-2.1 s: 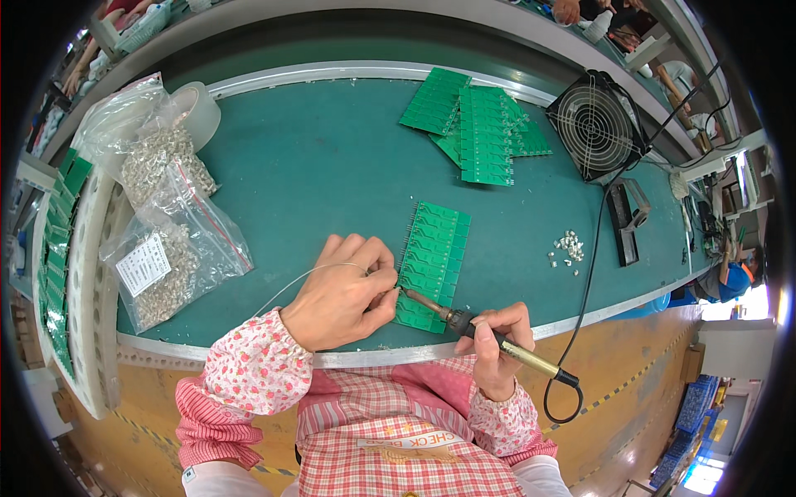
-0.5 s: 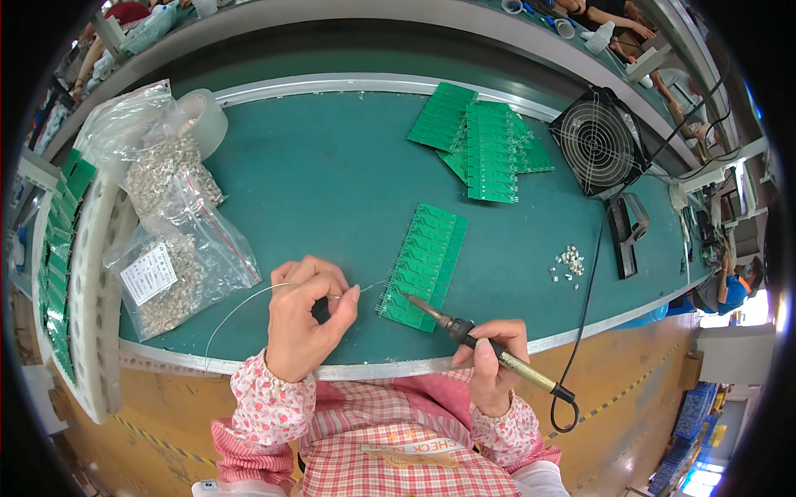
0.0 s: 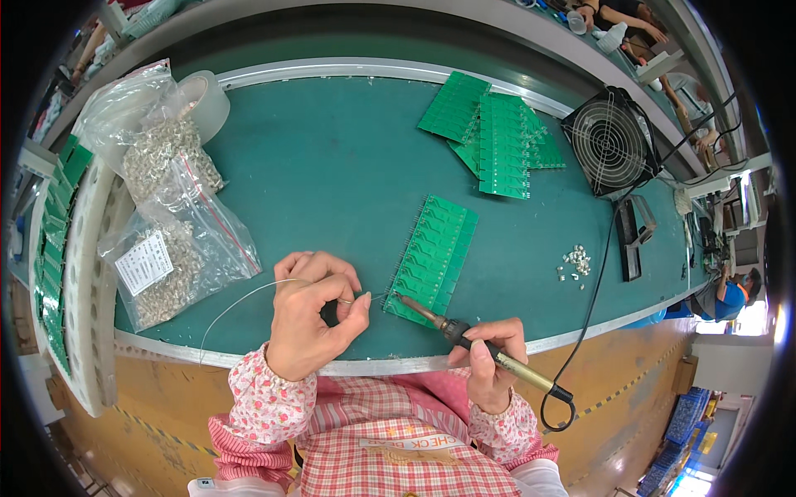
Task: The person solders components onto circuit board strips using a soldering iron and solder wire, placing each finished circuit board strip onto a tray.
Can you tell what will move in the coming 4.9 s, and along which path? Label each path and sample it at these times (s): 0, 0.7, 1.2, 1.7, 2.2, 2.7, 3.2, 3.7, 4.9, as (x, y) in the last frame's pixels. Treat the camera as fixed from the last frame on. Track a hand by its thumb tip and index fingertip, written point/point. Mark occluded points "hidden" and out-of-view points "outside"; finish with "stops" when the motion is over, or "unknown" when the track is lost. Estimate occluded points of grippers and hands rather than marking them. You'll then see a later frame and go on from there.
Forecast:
soldering iron: (475, 342) (470, 348) (469, 347) (471, 345) (468, 346) (480, 348) (468, 356) stops
right hand: (471, 342)/(475, 331) (459, 348)/(469, 339) (459, 347)/(469, 341) (466, 346)/(471, 337) (457, 347)/(465, 338) (471, 348)/(478, 340) (460, 353)/(467, 348) stops

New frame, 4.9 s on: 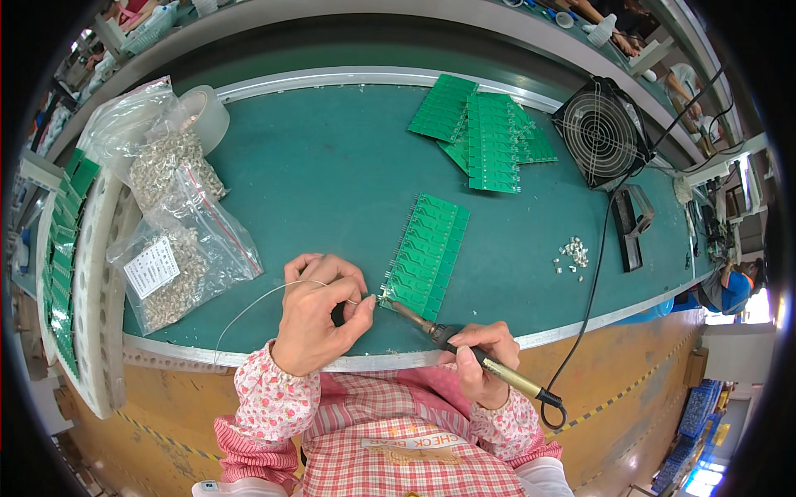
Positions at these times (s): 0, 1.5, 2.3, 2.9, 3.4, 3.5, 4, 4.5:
soldering iron: (463, 347) (527, 268) (539, 283) (534, 284) (529, 290) (531, 289) (529, 296) (529, 288)
solder wire: (285, 285) (296, 316) (291, 308) (291, 309) (292, 308) (293, 307) (261, 344) (236, 375)
green circuit board strip: (427, 256) (456, 241) (442, 270) (441, 271) (441, 272) (442, 272) (443, 278) (388, 286)
left hand: (366, 303)/(342, 315) (373, 308)/(366, 303) (363, 287)/(371, 285) (369, 282)/(379, 281) (365, 283)/(369, 281) (366, 284)/(368, 280) (374, 291)/(376, 282) (326, 309)/(333, 312)
right hand: (457, 348)/(461, 338) (478, 260)/(526, 234) (496, 288)/(537, 273) (494, 290)/(529, 279) (488, 293)/(525, 283) (487, 294)/(525, 283) (496, 297)/(528, 285) (510, 284)/(523, 267)

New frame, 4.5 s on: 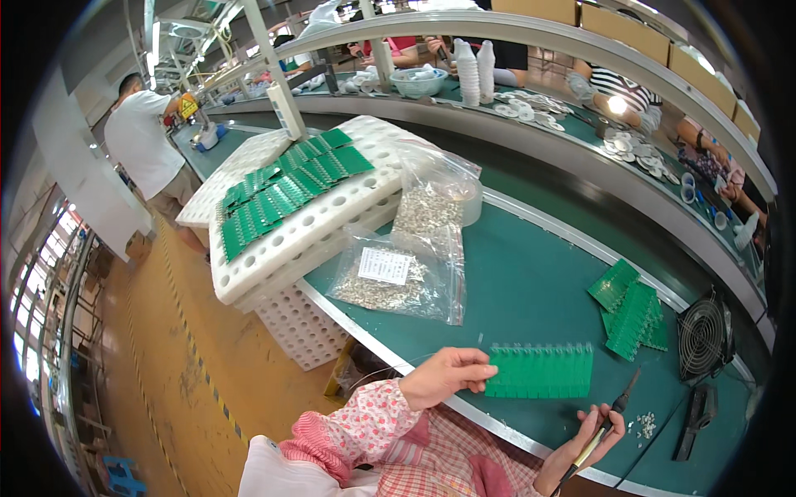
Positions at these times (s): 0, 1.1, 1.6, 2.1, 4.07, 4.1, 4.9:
soldering iron: (606, 425) (605, 420) (600, 422) (600, 423) (552, 413) (554, 414) (593, 419)
solder wire: (393, 368) hidden hidden (559, 262) (455, 374) (464, 371) (507, 297)
green circuit board strip: (539, 372) (351, 151) (358, 150) stops
green circuit board strip: (612, 285) (612, 285) (612, 285) (611, 282) (535, 387) (535, 387) (528, 391)
left hand: (490, 368)/(490, 373) (367, 165)/(368, 160) (514, 255)/(515, 246) (600, 303)/(592, 267) (497, 408)/(495, 403) (498, 407)/(492, 402) (532, 336)/(523, 337)
right hand: (596, 416)/(609, 410) (597, 415)/(605, 408) (586, 418)/(599, 414) (586, 417)/(598, 415) (519, 429)/(531, 418) (521, 426)/(534, 417) (588, 414)/(598, 413)

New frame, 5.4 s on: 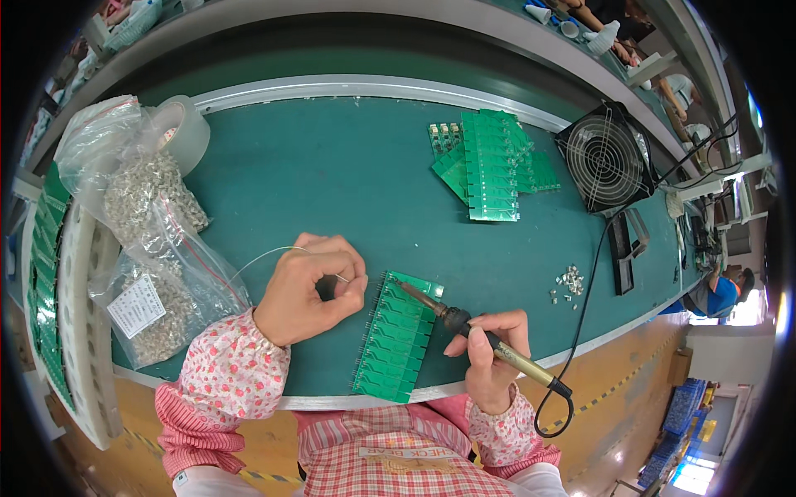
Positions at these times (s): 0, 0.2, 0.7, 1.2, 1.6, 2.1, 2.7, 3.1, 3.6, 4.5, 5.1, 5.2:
soldering iron: (476, 333) (472, 331) (466, 335) (476, 333) (468, 332) (469, 332) (472, 345) (466, 342) stops
left hand: (359, 287)/(333, 295) (355, 286)/(336, 292) (357, 286)/(339, 291) (362, 283)/(336, 291) (360, 285)/(343, 291) (364, 281)/(346, 286) (360, 292)/(339, 300) (361, 294)/(343, 299) (362, 293)/(343, 299) (364, 293)/(346, 299) stops
right hand: (469, 331)/(479, 322) (463, 329)/(474, 320) (455, 336)/(466, 324) (467, 334)/(476, 321) (458, 332)/(467, 320) (459, 329)/(466, 319) (473, 344)/(474, 335) (463, 343)/(466, 334) (459, 345)/(463, 336) unknown

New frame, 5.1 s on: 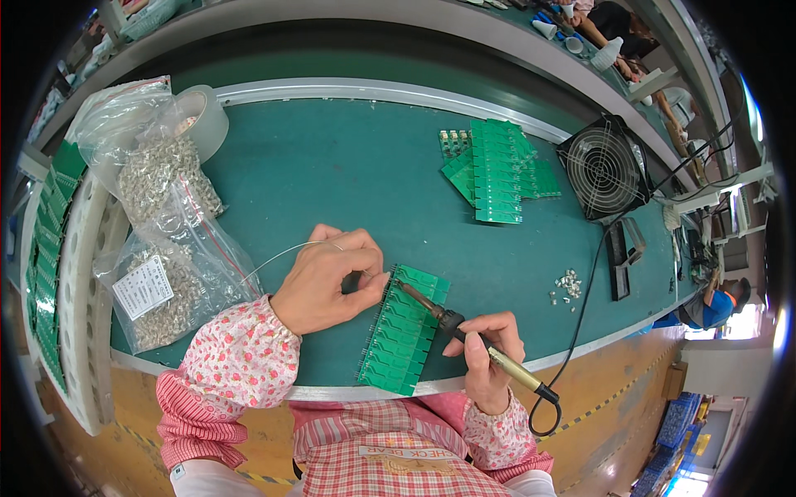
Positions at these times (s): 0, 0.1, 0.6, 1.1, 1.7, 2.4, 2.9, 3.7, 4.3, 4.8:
soldering iron: (470, 335) (470, 336) (478, 340) (470, 336) (471, 349) (468, 348) (470, 344) (473, 346) (469, 356) (464, 356)
solder wire: (303, 244) (303, 244) (301, 245) (304, 247) (304, 249) (307, 253) (307, 253) (294, 249) (295, 268) (295, 270)
left hand: (377, 283)/(359, 287) (376, 282)/(359, 287) (375, 291)/(357, 295) (379, 286)/(359, 292) (375, 297)/(355, 302) (379, 300)/(355, 303) (380, 296)/(356, 299) (362, 283)/(350, 285) (368, 312)/(356, 312) (372, 312)/(356, 313)
right hand: (468, 335)/(469, 326) (470, 336)/(471, 327) (475, 340)/(475, 331) (470, 335)/(470, 327) (472, 348)/(473, 340) (465, 347)/(467, 339) (470, 345)/(470, 336) (473, 345)/(471, 337) (472, 356)/(471, 347) (464, 356)/(465, 348)

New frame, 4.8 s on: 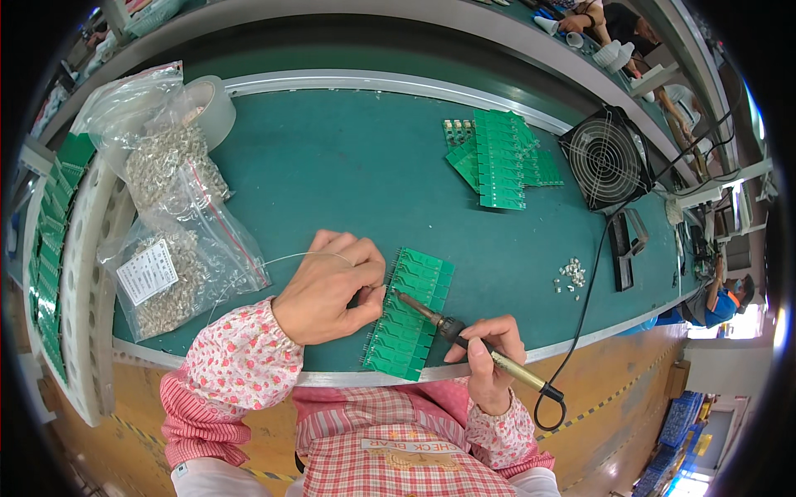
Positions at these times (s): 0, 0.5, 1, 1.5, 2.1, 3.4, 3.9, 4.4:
soldering iron: (470, 340) (470, 341) (474, 340) (470, 339) (491, 336) (483, 326) (478, 328) (476, 329)
solder wire: (301, 253) (300, 254) (302, 252) (305, 255) (295, 365) (287, 238) stops
green circuit board strip: (407, 314) (407, 314) (407, 314) (407, 314) (409, 311) (418, 286) stops
left hand: (377, 297)/(361, 297) (375, 296)/(360, 298) (374, 291)/(363, 293) (379, 293)/(368, 292) (391, 376)/(367, 374) (357, 278)/(329, 287) (362, 281)/(332, 289) (363, 283)/(334, 291)
right hand: (469, 340)/(470, 333) (469, 341)/(469, 333) (476, 340)/(475, 329) (468, 338)/(468, 330) (494, 337)/(490, 326) (484, 324)/(486, 316) (477, 324)/(481, 316) (475, 325)/(478, 318)

